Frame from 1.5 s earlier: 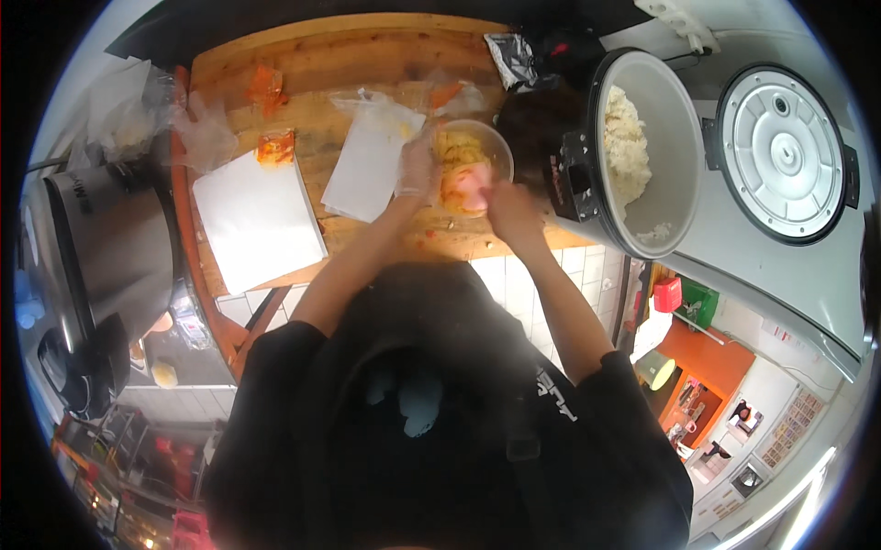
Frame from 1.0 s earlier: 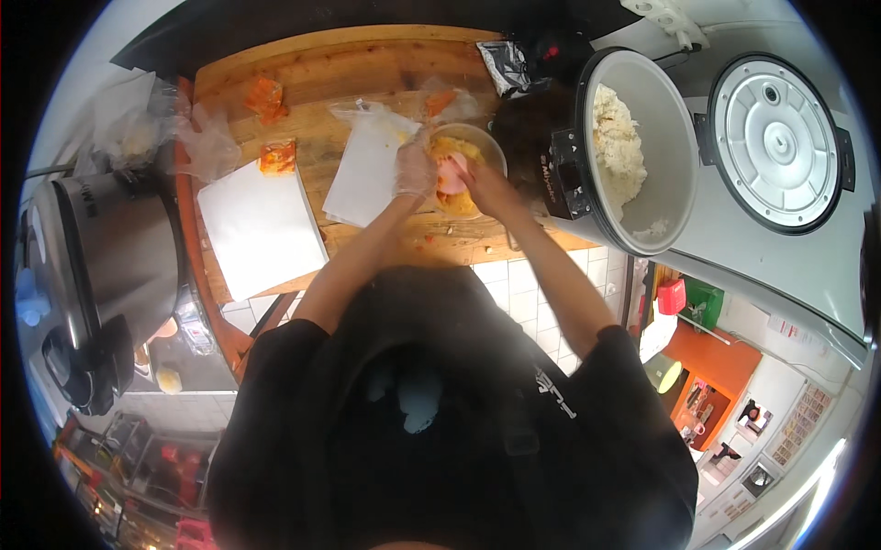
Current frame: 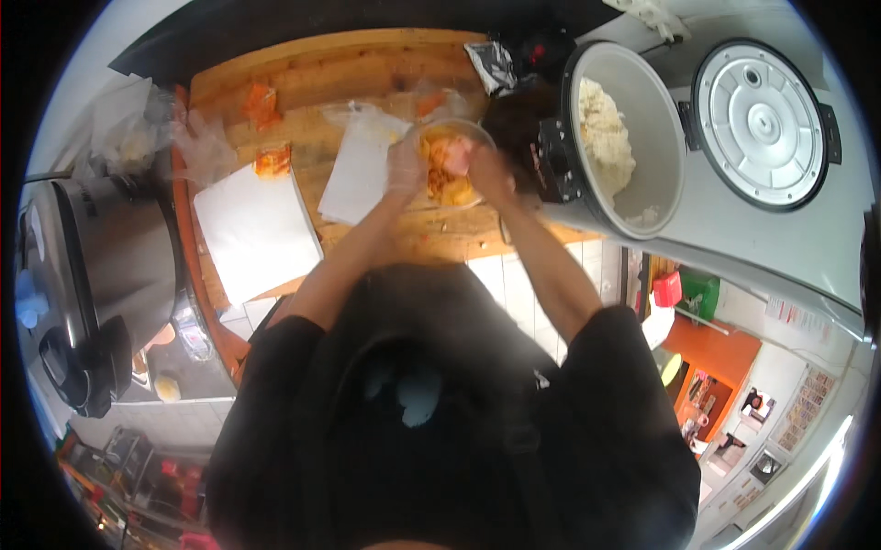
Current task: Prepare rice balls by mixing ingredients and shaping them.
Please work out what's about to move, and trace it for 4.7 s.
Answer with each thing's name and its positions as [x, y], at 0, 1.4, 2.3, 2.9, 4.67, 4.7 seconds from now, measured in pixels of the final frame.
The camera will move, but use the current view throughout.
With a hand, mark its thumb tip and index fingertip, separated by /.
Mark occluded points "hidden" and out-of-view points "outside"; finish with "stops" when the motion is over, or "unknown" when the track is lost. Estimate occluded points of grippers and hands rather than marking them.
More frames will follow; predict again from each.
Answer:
pink plastic scoop: [461, 155] [434, 159] [442, 185] [435, 164] [450, 160] [447, 164]
left hand: [419, 143]/[429, 120] [421, 145]/[422, 124] [417, 142]/[416, 124] [419, 152]/[428, 127] [414, 138]/[414, 134] [413, 137]/[414, 134]
right hand: [465, 156]/[464, 147] [446, 162]/[449, 148] [458, 186]/[457, 166] [450, 170]/[456, 161] [456, 172]/[462, 159] [448, 170]/[453, 163]

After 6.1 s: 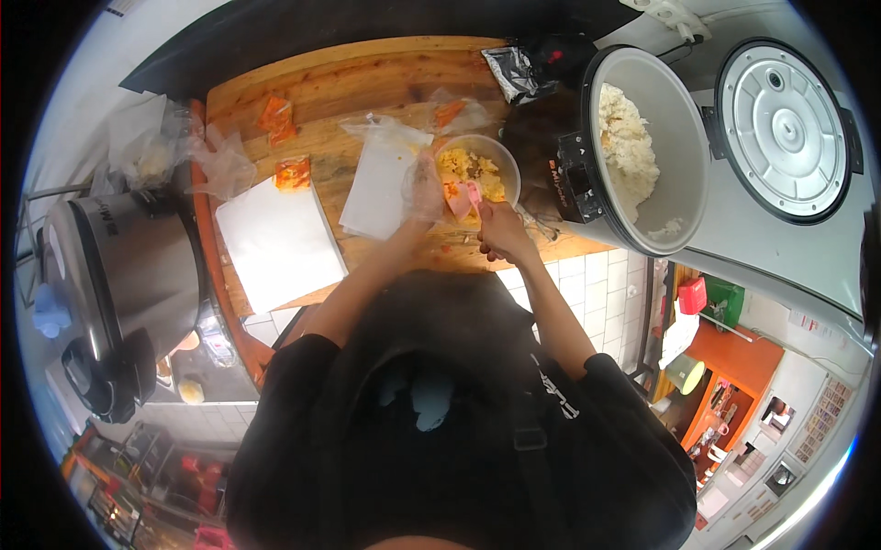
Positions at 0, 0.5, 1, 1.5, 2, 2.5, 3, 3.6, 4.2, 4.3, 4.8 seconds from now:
pink plastic scoop: [469, 201] [461, 188] [481, 223] [495, 212] [493, 204] [329, 227] [285, 231] [469, 191] stops
seasoned rice ball: hidden [448, 178] [483, 191] [516, 205] [521, 212] [294, 270] [224, 286] [233, 289] stops
left hand: [422, 149]/[441, 145] [416, 144]/[441, 142] [513, 170]/[508, 151] [501, 160]/[496, 156] [454, 116]/[481, 112] [260, 280]/[250, 268] [270, 283]/[252, 267] [269, 286]/[252, 267] [266, 293]/[251, 276] [273, 296]/[261, 277] [250, 295]/[254, 292]
right hand: [478, 192]/[474, 203] [483, 191]/[473, 199] [492, 211]/[490, 229] [511, 219]/[500, 227] [513, 221]/[511, 235] [346, 234]/[342, 248] [299, 249]/[292, 230] [348, 286]/[333, 269] [343, 255]/[342, 250] [330, 242]/[331, 239] [325, 252]/[328, 251]

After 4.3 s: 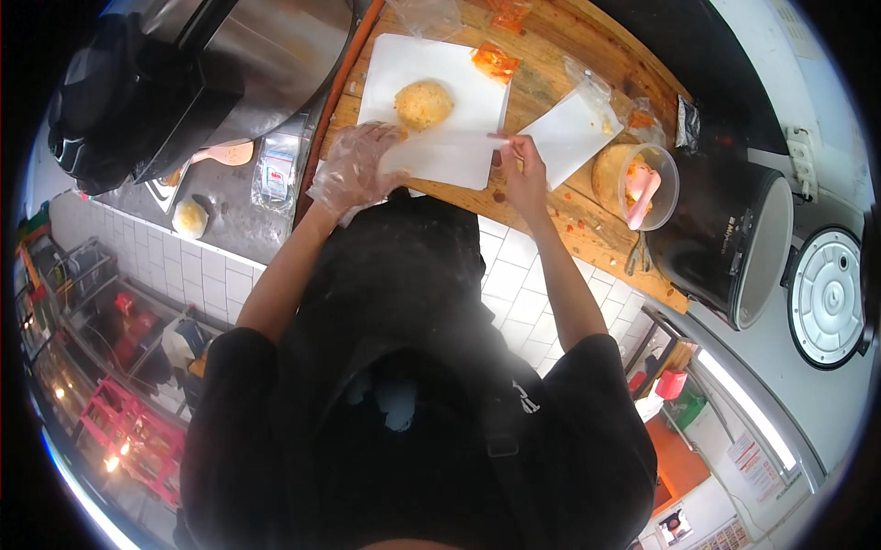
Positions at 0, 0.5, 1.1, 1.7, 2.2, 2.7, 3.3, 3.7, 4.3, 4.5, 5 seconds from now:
pink plastic scoop: [643, 194] [643, 194] [643, 194] [643, 194] [643, 194] [643, 194] [643, 194] [643, 194] [621, 162] [623, 191] [629, 188]
seasoned rice ball: [424, 104] [424, 104] [401, 119] [405, 109] [411, 128] [423, 124] [473, 131] [531, 60] stops
white wrapping paper sheet: [435, 110] [427, 123] [425, 124] [430, 121] [425, 133] [423, 127] [473, 132] [531, 60] stops
orange sauce packet: [494, 62] [494, 62] [565, 79] [641, 71] stops
clear plastic wrapper: [589, 82] [589, 82] [596, 93] [638, 91] stops
left hand: [398, 157]/[398, 129] [361, 140]/[366, 140] [403, 144]/[415, 128] [415, 110]/[391, 68] [401, 146]/[403, 123] [393, 138]/[394, 130] [445, 146]/[430, 125] [416, 172]/[413, 147] [640, 151]/[642, 133] [637, 148]/[641, 133] [630, 147]/[633, 136]
right hand: [502, 146]/[499, 143] [485, 151]/[482, 153] [503, 70]/[504, 66] [422, 103]/[422, 85] [435, 164]/[440, 133] [446, 139]/[448, 120] [478, 121]/[479, 122] [589, 84]/[594, 85] [633, 165]/[634, 160] [632, 199]/[629, 194] [637, 196]/[644, 184]

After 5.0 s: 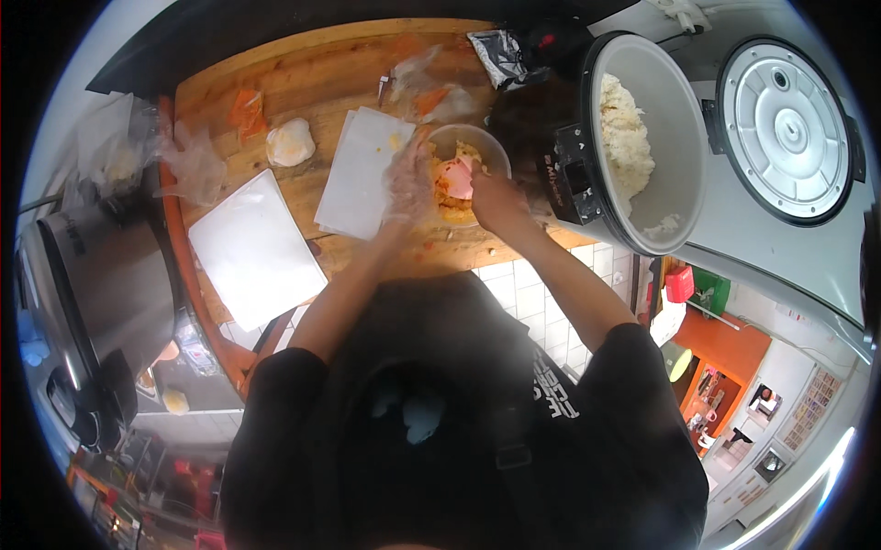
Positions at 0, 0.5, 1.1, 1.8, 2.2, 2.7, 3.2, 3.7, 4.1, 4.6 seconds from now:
pink plastic scoop: [458, 179] [445, 182] [446, 178] [472, 185] [474, 187] [484, 210] [476, 156] [442, 187] [436, 173] [438, 165]
clear plastic mixing tub: [465, 170] [459, 168] [461, 167] [473, 176] [473, 176] [473, 176] [455, 174] [463, 170] [454, 170] [445, 173]
left hand: [424, 145]/[424, 128] [408, 144]/[418, 137] [406, 134]/[429, 132] [458, 128]/[486, 126] [509, 152]/[508, 132] [489, 111]/[476, 107] [417, 133]/[412, 120] [416, 140]/[425, 121] [386, 143]/[413, 128] [413, 170]/[411, 147]
right hand: [472, 180]/[478, 159] [454, 172]/[449, 182] [450, 171]/[444, 183] [489, 196]/[479, 208] [488, 200]/[476, 206] [498, 223]/[486, 225] [497, 176]/[499, 158] [450, 186]/[443, 198] [449, 182]/[435, 191] [461, 182]/[459, 174]

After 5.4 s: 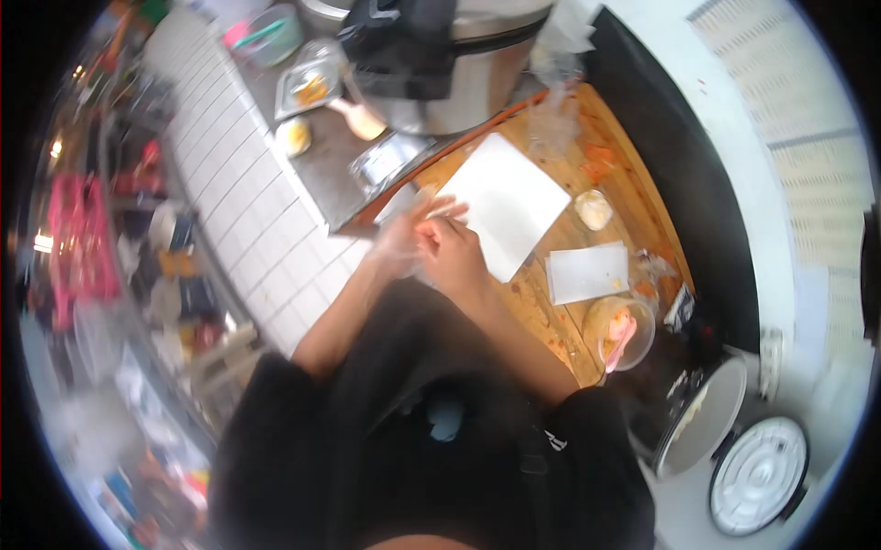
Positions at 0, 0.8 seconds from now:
left hand: [429, 203]/[449, 196] [528, 161]/[541, 143]
right hand: [419, 234]/[424, 227] [588, 219]/[588, 215]

